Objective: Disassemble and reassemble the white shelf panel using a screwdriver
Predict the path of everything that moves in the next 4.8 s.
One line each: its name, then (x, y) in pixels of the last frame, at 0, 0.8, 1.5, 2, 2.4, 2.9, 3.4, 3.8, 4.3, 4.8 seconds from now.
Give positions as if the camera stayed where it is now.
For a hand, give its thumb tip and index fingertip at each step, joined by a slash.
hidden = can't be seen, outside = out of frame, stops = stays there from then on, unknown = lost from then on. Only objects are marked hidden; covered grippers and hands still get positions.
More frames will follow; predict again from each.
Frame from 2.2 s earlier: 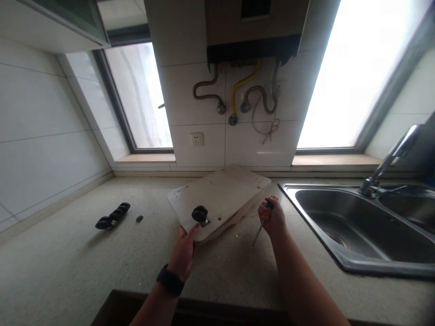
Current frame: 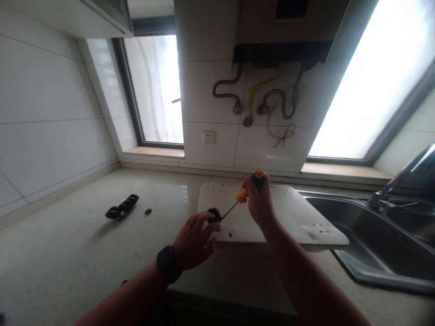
orange and black screwdriver: (243, 195) (234, 194) (227, 197) (225, 198) (224, 198) (224, 197) (229, 198) stops
left hand: (211, 237)/(219, 226) (207, 232)/(212, 209) (206, 232)/(209, 211) (205, 234)/(207, 214) (207, 229)/(204, 219) (205, 230)/(210, 216) (204, 229)/(211, 215) stops
right hand: (247, 178)/(252, 181) (236, 181)/(244, 180) (223, 184)/(233, 181) unknown

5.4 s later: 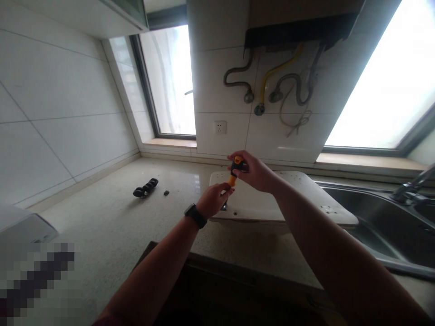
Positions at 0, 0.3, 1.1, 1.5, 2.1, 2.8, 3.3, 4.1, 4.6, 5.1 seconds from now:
left hand: (233, 191)/(236, 190) (234, 188)/(236, 190) (234, 189)/(229, 191) (235, 187)/(234, 180) (238, 180)/(242, 178) (242, 179)/(234, 177) (237, 180)/(240, 180) (242, 183)/(231, 175) (233, 181)/(236, 178) (237, 183)/(230, 180)
right hand: (232, 171)/(231, 158) (228, 168)/(229, 156) (231, 170)/(228, 154) (227, 167)/(233, 154) (233, 170)/(231, 158) (229, 164)/(231, 156) (233, 163)/(226, 150) (226, 165)/(232, 157) (235, 162)/(231, 152) (229, 165)/(233, 152)

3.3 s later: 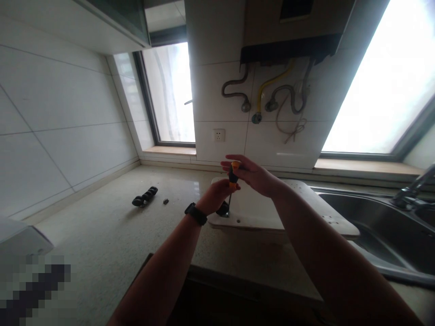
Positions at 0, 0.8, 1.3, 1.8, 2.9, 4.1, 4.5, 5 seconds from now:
left hand: (237, 188)/(240, 188) (242, 191)/(231, 183) (233, 189)/(236, 186) (237, 191)/(230, 187) (237, 199)/(234, 199) (236, 196)/(236, 198) (238, 196)/(232, 199) (238, 196)/(232, 196)

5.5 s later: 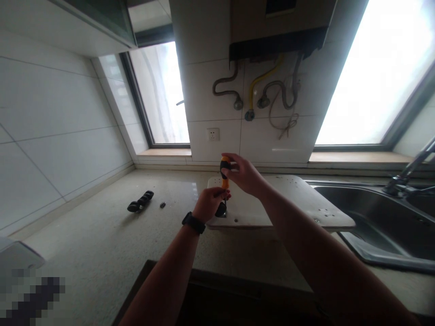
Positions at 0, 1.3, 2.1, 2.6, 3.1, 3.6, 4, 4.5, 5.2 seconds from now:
orange and black screwdriver: (225, 181) (229, 182) (227, 182) (228, 182) (227, 184) (231, 183) (230, 183) (231, 184) (235, 185)
left hand: (229, 193)/(231, 194) (231, 192)/(233, 194) (233, 194)/(224, 195) (233, 194)/(231, 200) (236, 196)/(223, 199) (234, 194)/(232, 198) stops
right hand: (222, 171)/(221, 156) (229, 175)/(224, 157) (220, 172)/(226, 163) (230, 174)/(225, 156) (224, 178)/(226, 164) (231, 176)/(229, 156) (226, 173)/(232, 159) (229, 173)/(228, 157) (235, 177)/(236, 163)

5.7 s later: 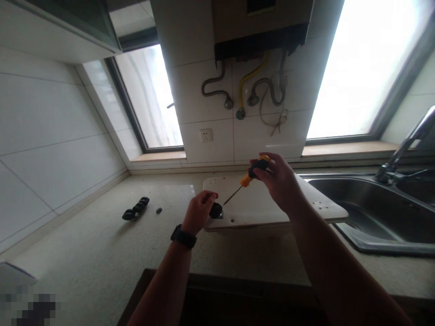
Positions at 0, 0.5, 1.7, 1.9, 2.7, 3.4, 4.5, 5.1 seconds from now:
orange and black screwdriver: (247, 179) (267, 206) (266, 256) (262, 261) (267, 262) (265, 260) (275, 253) (278, 250)
small metal screw: (223, 205) (222, 220) (220, 248) (218, 248) (174, 223) (155, 213) hidden hidden
left hand: (215, 195)/(218, 197) (220, 232)/(219, 222) (220, 249)/(221, 252) (217, 247)/(220, 250) (190, 221)/(191, 222) (155, 213)/(154, 214) (165, 216)/(167, 214) (215, 219)/(209, 201)
right hand: (254, 169)/(261, 157) (289, 198)/(288, 192) (282, 255)/(281, 250) (274, 266)/(276, 267) (275, 269)/(271, 257) (273, 265)/(271, 256) (280, 256)/(275, 252) (284, 255)/(276, 250)

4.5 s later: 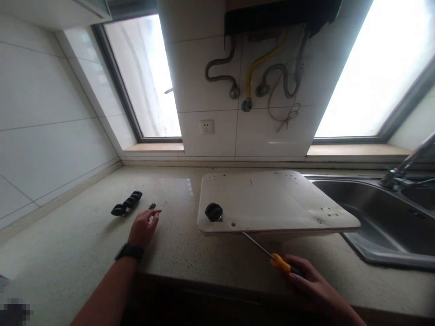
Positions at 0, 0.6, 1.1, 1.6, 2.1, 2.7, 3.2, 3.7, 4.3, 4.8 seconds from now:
orange and black screwdriver: (279, 263) (283, 260) (282, 257) (283, 254) (283, 251) (282, 250) (283, 250) (282, 250) (282, 250) (283, 254)
black caster wheel: (214, 212) (214, 213) (209, 213) (133, 217) (105, 221) (107, 220) (109, 222) stops
left hand: (159, 214)/(161, 211) (215, 224)/(208, 203) (214, 217)/(210, 208) (141, 217)/(132, 213) (117, 217)/(104, 218) (117, 218)/(106, 215) (117, 220)/(105, 218) (118, 223)/(105, 216) (121, 222)/(105, 216) (150, 224)/(148, 215)
right hand: (287, 269)/(278, 260) (291, 269)/(280, 258) (291, 266)/(280, 257) (289, 263)/(281, 255) (287, 260)/(283, 254) (286, 259)/(283, 252) (287, 259)/(283, 253) (287, 260)/(282, 253) (286, 260)/(283, 253) (290, 263)/(282, 252)

